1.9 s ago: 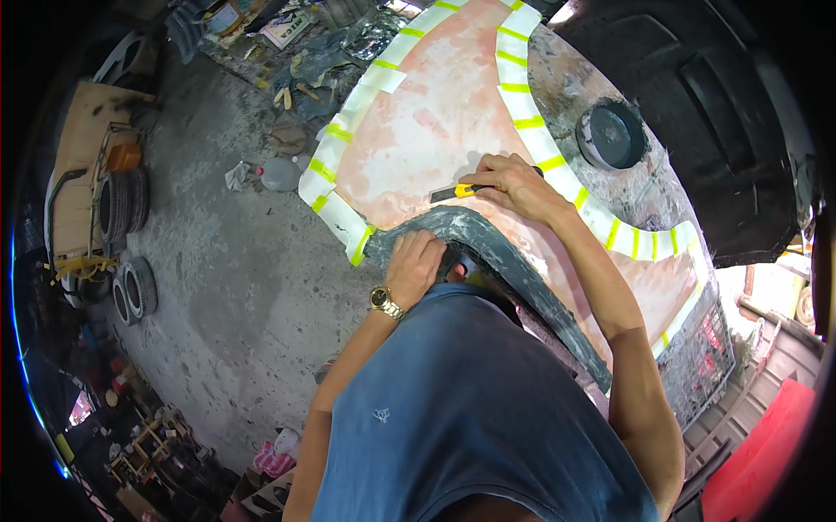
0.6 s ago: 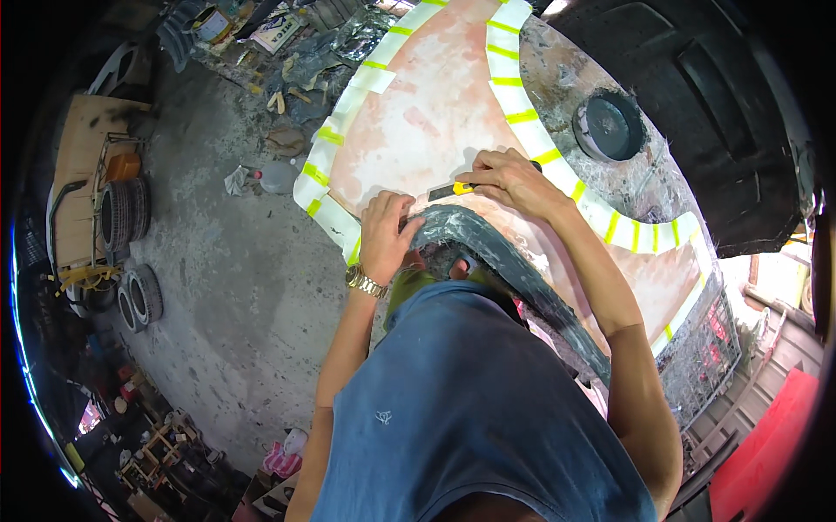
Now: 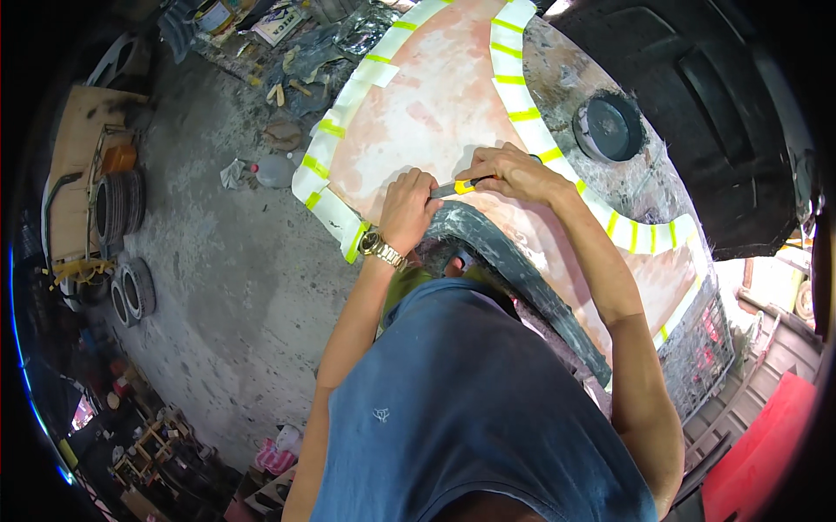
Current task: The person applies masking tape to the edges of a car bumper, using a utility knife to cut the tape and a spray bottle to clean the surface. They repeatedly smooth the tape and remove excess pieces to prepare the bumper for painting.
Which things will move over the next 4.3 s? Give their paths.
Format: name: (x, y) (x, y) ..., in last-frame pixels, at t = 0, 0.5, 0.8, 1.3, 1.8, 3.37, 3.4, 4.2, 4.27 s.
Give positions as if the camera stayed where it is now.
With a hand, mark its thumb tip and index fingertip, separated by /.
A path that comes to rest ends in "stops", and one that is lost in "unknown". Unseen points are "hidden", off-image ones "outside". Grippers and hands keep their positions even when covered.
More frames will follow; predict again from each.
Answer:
yellow and black utility knife: (464, 187) (474, 190) (470, 191) (473, 200) (486, 217) (465, 251) (466, 251) (470, 285) (471, 288)
left hand: (440, 204)/(434, 191) (428, 213)/(420, 195) (436, 207)/(430, 193) (440, 211)/(435, 195) (379, 248)/(377, 222) (416, 255)/(432, 222) (414, 256)/(430, 222) (428, 280)/(430, 269) (426, 284)/(434, 272)
right hand: (480, 188)/(461, 180) (491, 199)/(473, 182) (488, 198)/(469, 181) (487, 207)/(469, 192) (490, 233)/(487, 215) (454, 263)/(473, 239) (458, 265)/(478, 242) (467, 298)/(475, 280) (465, 301)/(474, 285)

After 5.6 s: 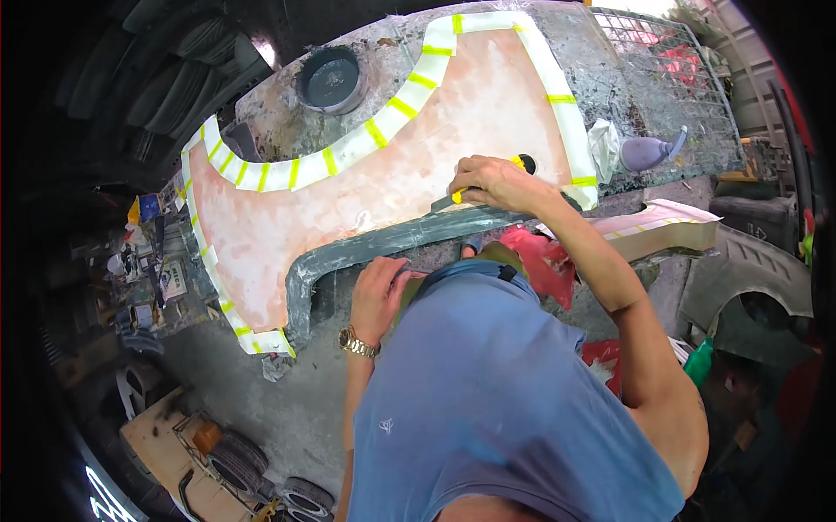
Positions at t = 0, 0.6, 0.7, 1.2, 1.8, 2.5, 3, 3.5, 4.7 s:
yellow and black utility knife: (460, 196) (468, 207) (471, 212) (506, 181) (561, 187) (561, 190) (558, 192) (532, 195) (367, 226)
left hand: (409, 276)/(404, 263) (428, 224)/(426, 217) (428, 229)/(429, 226) (436, 233)/(436, 226) (367, 295)/(374, 273) (392, 277)/(400, 260) (395, 273)/(403, 259) (379, 274)/(378, 251) (333, 303)/(327, 289)
right hand: (466, 200)/(459, 193) (474, 219)/(465, 210) (479, 221)/(471, 212) (513, 190)/(507, 175) (568, 194)/(559, 179) (567, 196)/(556, 183) (562, 198)/(554, 184) (536, 199)/(527, 188) (376, 228)/(362, 222)

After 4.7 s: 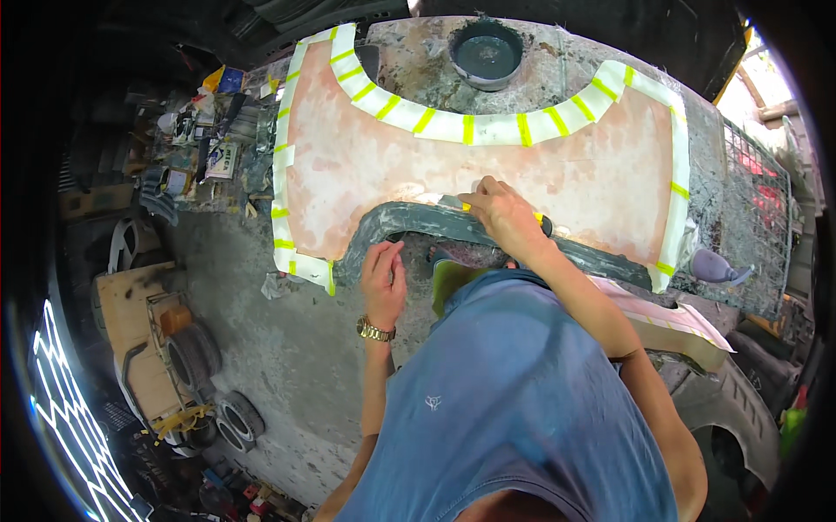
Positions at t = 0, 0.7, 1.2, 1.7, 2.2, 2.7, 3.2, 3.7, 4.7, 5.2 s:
yellow and black utility knife: (469, 206) (485, 231) (433, 247) (367, 250) (363, 257) (366, 254) (362, 263) (362, 260) stops
white masking paper strip with yellow tape: (311, 270) (311, 270) (307, 267) (278, 276) (276, 274) stops
left hand: (399, 261)/(402, 245) (409, 280)/(401, 272) (331, 279)/(323, 276) (273, 284)/(271, 280) (273, 281)/(270, 278) (273, 277)/(271, 272) (274, 276)/(272, 272) (273, 276)/(271, 271) (275, 278)/(271, 263) (277, 277)/(272, 264)
right hand: (477, 212)/(466, 200) (488, 234)/(487, 224) (433, 255)/(431, 242) (377, 256)/(359, 241) (371, 263)/(357, 250) (373, 262)/(363, 248) (367, 271)/(357, 256) (368, 266)/(357, 251) stops

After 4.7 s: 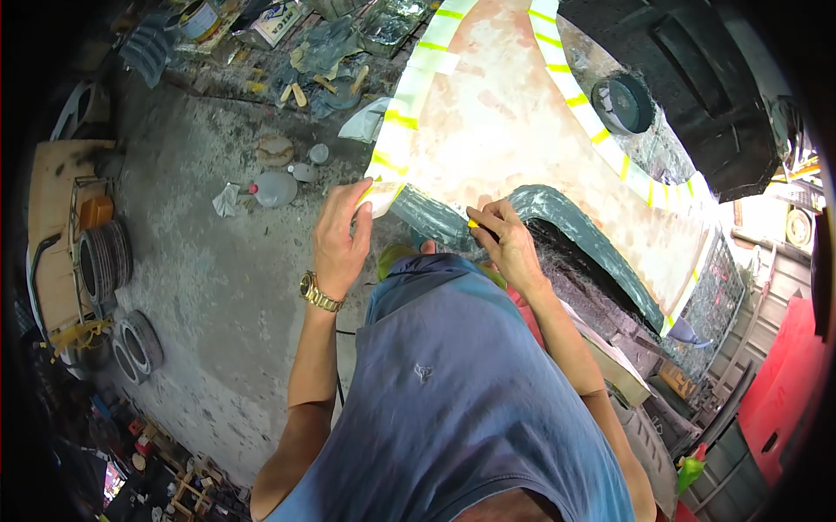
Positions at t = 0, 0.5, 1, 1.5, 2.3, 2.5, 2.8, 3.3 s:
yellow and black utility knife: (473, 223) (474, 219) (471, 216) (469, 232) (458, 206) (454, 209) (456, 206) (504, 220)
left hand: (366, 204)/(369, 180) (367, 204)/(370, 183) (366, 204)/(368, 182) (362, 203)/(364, 181) (360, 203)/(361, 183) (361, 204)/(362, 182) (361, 201)/(362, 181) (376, 218)/(367, 185)
right hand: (477, 233)/(471, 212) (479, 229)/(472, 208) (476, 226)/(470, 206) (473, 237)/(463, 219) (462, 216)/(456, 197) (456, 217)/(449, 199) (458, 216)/(452, 197) (502, 232)/(500, 207)

